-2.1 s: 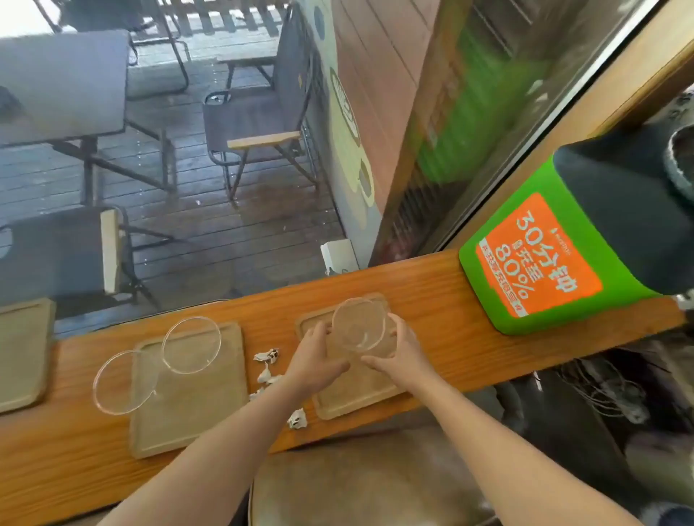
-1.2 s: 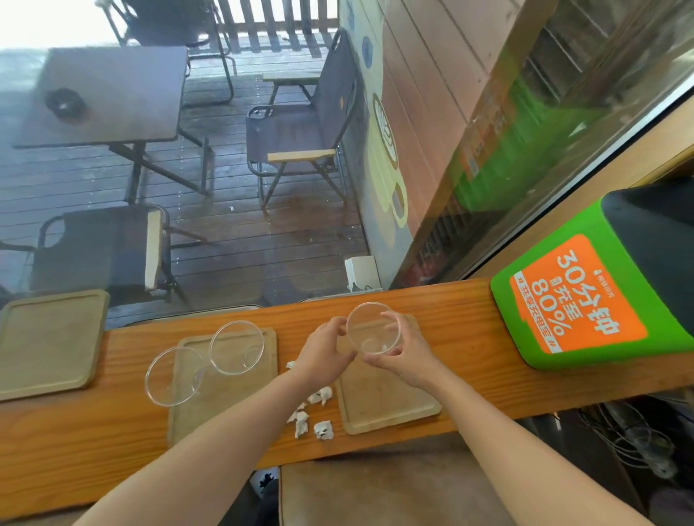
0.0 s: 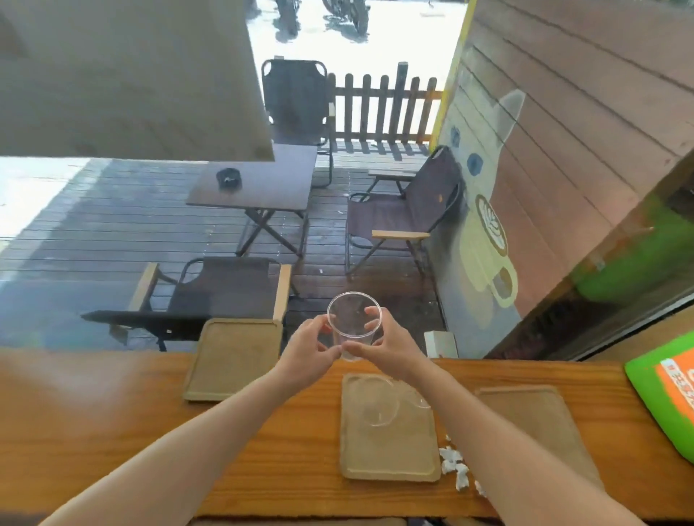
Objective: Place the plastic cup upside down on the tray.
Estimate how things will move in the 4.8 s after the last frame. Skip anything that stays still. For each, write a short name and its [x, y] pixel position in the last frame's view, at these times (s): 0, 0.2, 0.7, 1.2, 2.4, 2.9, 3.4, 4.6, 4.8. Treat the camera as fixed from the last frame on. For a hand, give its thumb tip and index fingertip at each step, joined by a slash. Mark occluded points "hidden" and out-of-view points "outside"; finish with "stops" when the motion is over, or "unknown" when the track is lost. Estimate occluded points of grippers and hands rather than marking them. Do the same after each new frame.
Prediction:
clear plastic cup: [354, 322] [301, 336] [266, 339] [237, 349] [240, 364] stops
clear plastic cup: [376, 401] [376, 401] [376, 401] [376, 401] [376, 401] [376, 401] [376, 401] [344, 361] [312, 323]
left hand: [345, 346]/[340, 319] [292, 360]/[291, 335] [251, 358]/[254, 333] [224, 339]/[229, 337] [214, 378]/[225, 347] [283, 388]/[284, 383] [340, 398]/[342, 403] [325, 380]/[326, 366] [291, 330]/[296, 327]
right hand: [341, 346]/[363, 310] [286, 358]/[314, 325] [257, 363]/[272, 328] [239, 347]/[260, 337] [260, 378]/[269, 337] [307, 425]/[307, 429] [393, 443]/[382, 442] [332, 387]/[346, 390] [324, 349]/[321, 350]

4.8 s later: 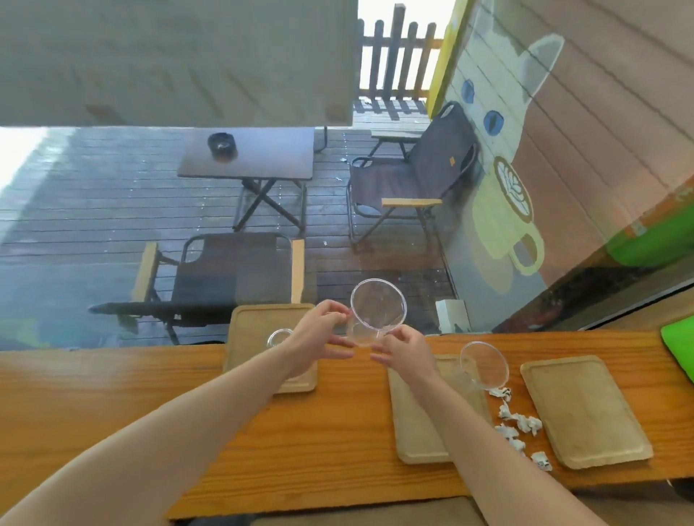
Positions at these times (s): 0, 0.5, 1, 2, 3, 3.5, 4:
clear plastic cup: [374, 311] [274, 275] [232, 288] [244, 321] [242, 351] stops
left hand: [347, 319]/[351, 315] [259, 259]/[267, 269] [220, 298]/[222, 266] [241, 323]/[240, 301] [232, 339]/[240, 318] [377, 314]/[379, 311] [436, 378]/[437, 373]
right hand: [383, 336]/[378, 337] [293, 269]/[301, 267] [247, 306]/[255, 283] [261, 332]/[258, 301] [275, 323]/[267, 312] [396, 327]/[395, 326] [511, 409]/[503, 402]

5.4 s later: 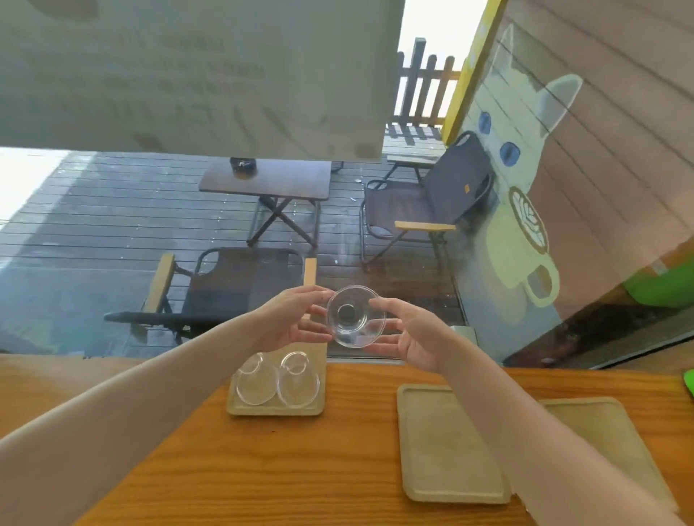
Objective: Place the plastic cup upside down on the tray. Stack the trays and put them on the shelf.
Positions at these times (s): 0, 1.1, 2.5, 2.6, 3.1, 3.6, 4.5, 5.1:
clear plastic cup: [355, 316] [300, 328] [284, 336] stops
square wooden tray: [607, 445] [607, 445] [607, 445] [607, 445] [607, 445] [607, 445] [583, 452] [596, 433]
left hand: [335, 299]/[341, 304] [284, 326]/[288, 302] [365, 369]/[367, 367] [395, 385]/[395, 385] [522, 465]/[526, 465] [511, 466]/[511, 463] [565, 487]/[553, 478] [570, 465]/[553, 455]
right hand: [370, 306]/[364, 309] [300, 338]/[301, 300] [440, 388]/[435, 386] [478, 415]/[471, 411] [595, 477]/[587, 474] [619, 470]/[618, 451] [628, 477]/[652, 475] [639, 455]/[641, 451]

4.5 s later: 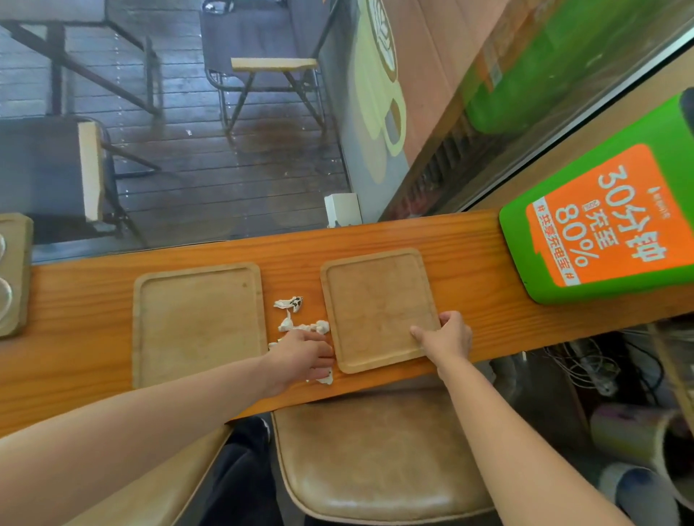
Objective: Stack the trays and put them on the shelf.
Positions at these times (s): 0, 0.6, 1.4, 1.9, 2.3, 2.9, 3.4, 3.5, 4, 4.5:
square wooden tray: [381, 309] [376, 292] [207, 319] [207, 322] [207, 323] [201, 305] [362, 280] [501, 364] outside outside
square wooden tray: [200, 329] [200, 329] hidden hidden [203, 330] [199, 316] [356, 305] [494, 387] outside outside
left hand: [327, 353]/[328, 344] [325, 333]/[322, 323] [133, 366]/[138, 359] [139, 365]/[136, 363] [145, 349]/[140, 339] [126, 334]/[134, 326] [244, 192]/[294, 234] [470, 280]/[452, 281] outside outside
right hand: [411, 327]/[438, 319] [411, 306]/[418, 302] [246, 337]/[262, 326] [246, 340]/[268, 338] [240, 334]/[257, 326] [247, 305]/[268, 305] [482, 348]/[471, 320] [654, 464]/[609, 408] outside outside

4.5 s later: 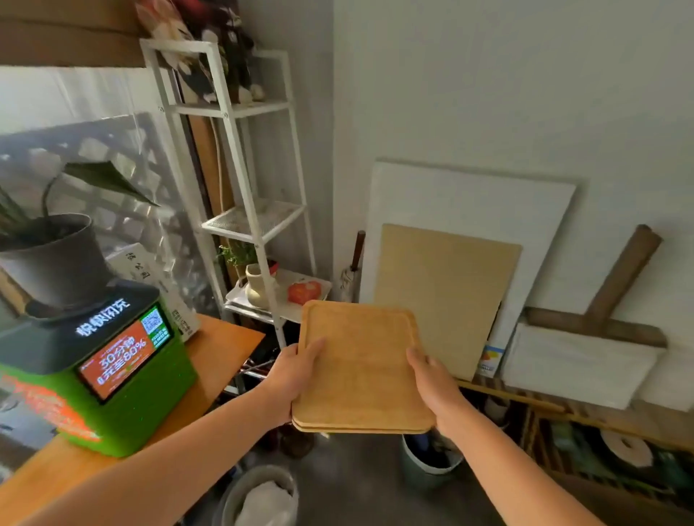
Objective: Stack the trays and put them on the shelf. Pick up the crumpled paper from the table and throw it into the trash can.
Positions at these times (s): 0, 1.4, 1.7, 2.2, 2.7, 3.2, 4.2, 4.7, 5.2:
square wooden tray: [361, 365] [274, 209] [262, 212] [261, 213] [266, 206] [266, 206] hidden hidden hidden
square wooden tray: [361, 372] [275, 212] [263, 215] [263, 216] [268, 209] [268, 209] hidden hidden hidden
left hand: [322, 333]/[319, 345] [252, 215]/[251, 222] [245, 216]/[245, 218] [248, 222]/[247, 219] [270, 208]/[259, 206] [192, 369]/[188, 380] outside outside outside
right hand: [412, 342]/[411, 358] [279, 190]/[281, 200] [268, 197]/[271, 207] [270, 204]/[276, 209] [279, 197]/[284, 202] [218, 340]/[229, 339] outside outside outside

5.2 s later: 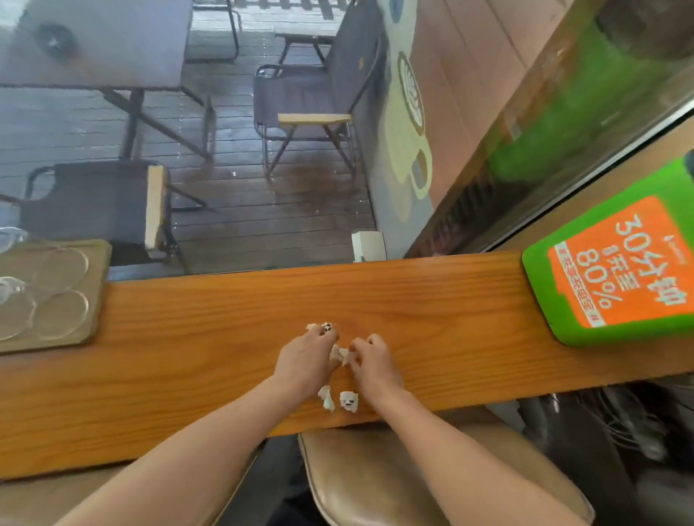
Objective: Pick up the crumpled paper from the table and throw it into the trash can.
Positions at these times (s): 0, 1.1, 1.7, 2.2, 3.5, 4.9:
crumpled paper scraps: [338, 365] [326, 382] [311, 361] [313, 348] hidden [590, 458]
left hand: [338, 353]/[337, 334] [327, 403]/[330, 391] [284, 348]/[289, 366] [300, 364]/[291, 374] [331, 324]/[318, 350] [580, 431]/[564, 431]
right hand: [354, 354]/[351, 359] [353, 399]/[348, 389] [346, 383]/[341, 378] [320, 386]/[320, 386] [355, 326]/[362, 339] [613, 464]/[608, 471]

